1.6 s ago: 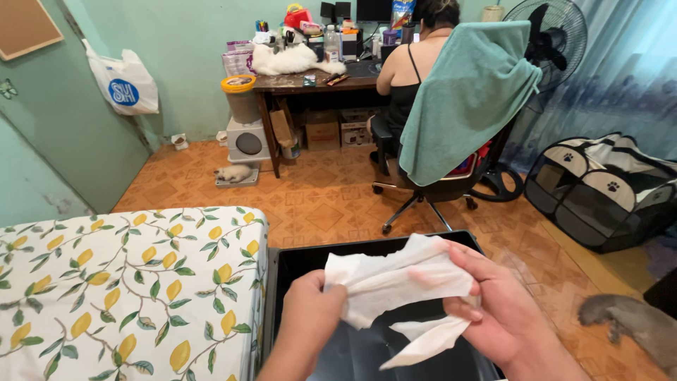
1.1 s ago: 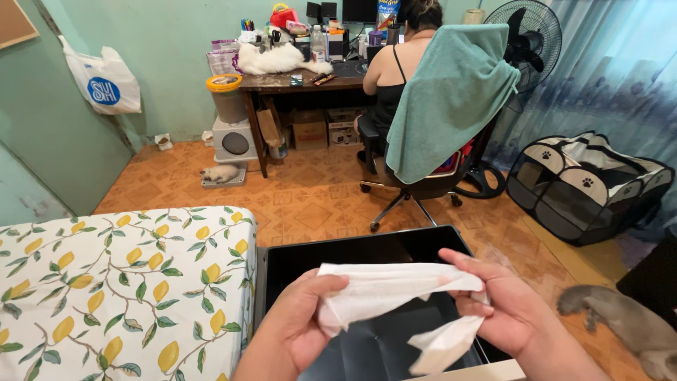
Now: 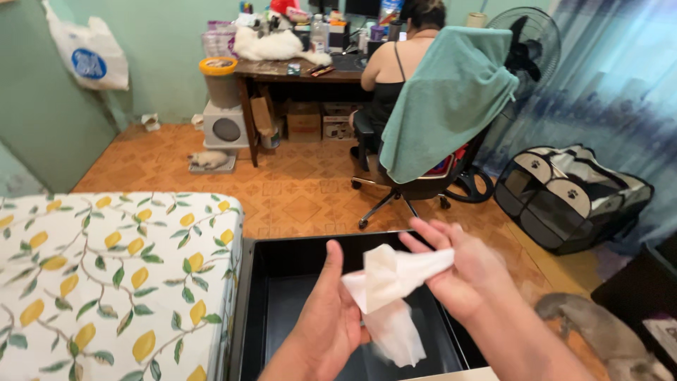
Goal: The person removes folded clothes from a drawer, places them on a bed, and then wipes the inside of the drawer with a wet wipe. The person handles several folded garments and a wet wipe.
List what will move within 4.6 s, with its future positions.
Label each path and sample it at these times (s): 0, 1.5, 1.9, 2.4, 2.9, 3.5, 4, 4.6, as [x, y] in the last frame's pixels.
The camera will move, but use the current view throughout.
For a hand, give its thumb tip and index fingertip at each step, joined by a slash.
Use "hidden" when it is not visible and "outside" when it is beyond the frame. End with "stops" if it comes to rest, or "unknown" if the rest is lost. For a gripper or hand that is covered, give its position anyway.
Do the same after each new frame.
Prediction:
white wet wipe: [400, 272] [409, 281] [410, 294] [411, 297] [405, 304] [446, 280] [419, 264] [411, 265]
white wet wipe: [395, 332] [352, 333] [344, 335] hidden hidden [328, 333] [328, 296] [292, 264]
left hand: [347, 257]/[382, 270] [341, 251]/[348, 279] [345, 260]/[351, 285] [381, 271]/[395, 269] [392, 284]/[398, 277] [334, 285]/[339, 292] [306, 258]/[315, 258] [279, 237]/[291, 234]
right hand: [453, 223]/[425, 223] [442, 252]/[421, 259] [412, 256]/[400, 261] [407, 258]/[397, 268] [407, 259]/[399, 275] [464, 229]/[444, 244] [417, 215]/[404, 216] [406, 213]/[390, 230]

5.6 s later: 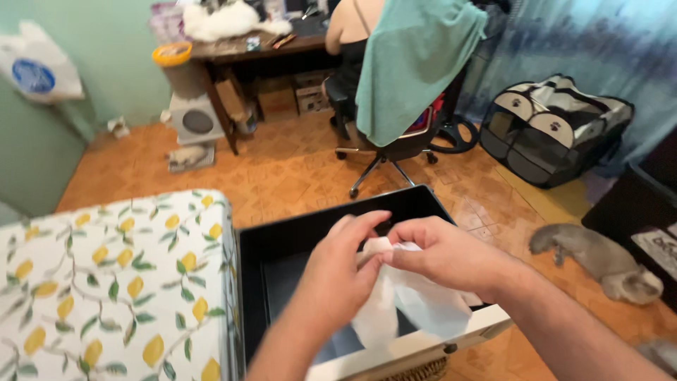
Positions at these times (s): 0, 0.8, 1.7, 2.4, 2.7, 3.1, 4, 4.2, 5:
white wet wipe: [432, 300] [436, 274] [367, 194] [367, 175] [388, 166] [391, 250] [418, 363] [439, 373] [420, 342]
white wet wipe: [376, 302] [365, 285] hidden hidden hidden hidden hidden hidden hidden
left hand: [384, 258]/[383, 219] [363, 236]/[380, 250] [287, 159]/[344, 152] [351, 114]/[365, 132] [401, 60]/[412, 83] [343, 167]/[355, 176] [363, 318]/[370, 325] [386, 332]/[393, 341] [368, 343]/[374, 347]
right hand: [385, 259]/[383, 262] [399, 234]/[403, 226] [403, 136]/[382, 150] [438, 160]/[418, 161] [450, 104]/[382, 100] [453, 245]/[412, 241] [447, 326]/[406, 329] [462, 331]/[426, 336] [435, 301]/[406, 308]

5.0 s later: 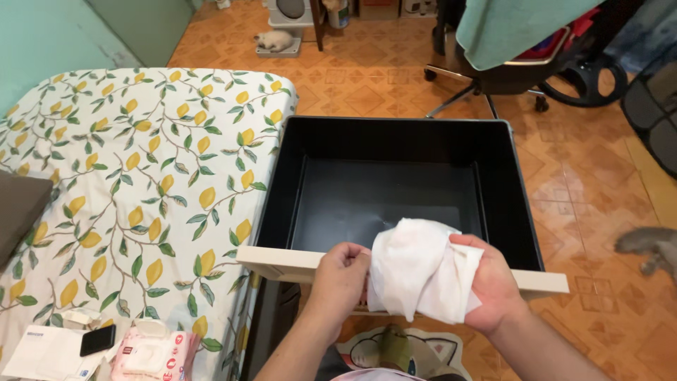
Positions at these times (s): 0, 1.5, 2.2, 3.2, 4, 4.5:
white wet wipe: [421, 270] [282, 204] [329, 239] [387, 288] [349, 267] [367, 274]
black drawer with cream front: [394, 206] [368, 184] [394, 176] [405, 190] [392, 182] [402, 183]
left hand: [366, 252]/[372, 258] [292, 171]/[294, 182] [314, 230]/[322, 229] [322, 260]/[316, 260] [324, 226]/[320, 240] [325, 227]/[320, 238]
right hand: [453, 237]/[419, 235] [281, 216]/[285, 189] [335, 269]/[317, 226] [408, 297]/[388, 296] [357, 275]/[366, 292] [381, 284]/[387, 296]

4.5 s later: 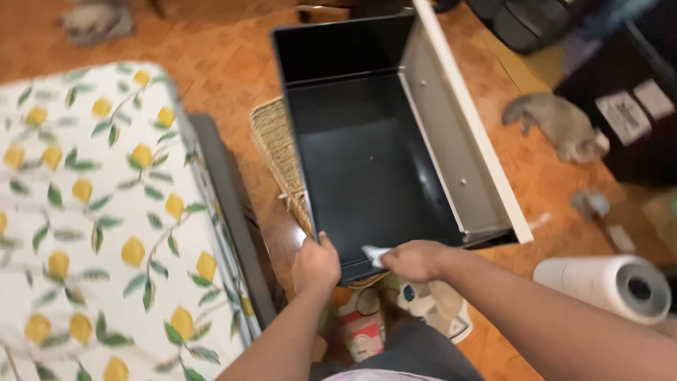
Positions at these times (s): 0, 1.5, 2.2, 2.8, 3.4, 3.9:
white wet wipe: [376, 255] [432, 234] [426, 233] [363, 273] [346, 289] [325, 255]
black drawer with cream front: [386, 153] [390, 154] [393, 150] [387, 148] [392, 163] [385, 170]
left hand: [322, 233]/[315, 244] [317, 228]/[313, 244] [321, 226]/[316, 243] [319, 221]/[314, 231] [302, 227]/[329, 224] [296, 233]/[328, 230]
right hand: [396, 259]/[401, 265] [421, 245]/[431, 249] [411, 248]/[409, 255] [346, 258]/[357, 276] [331, 251]/[319, 269] [318, 232]/[307, 246]

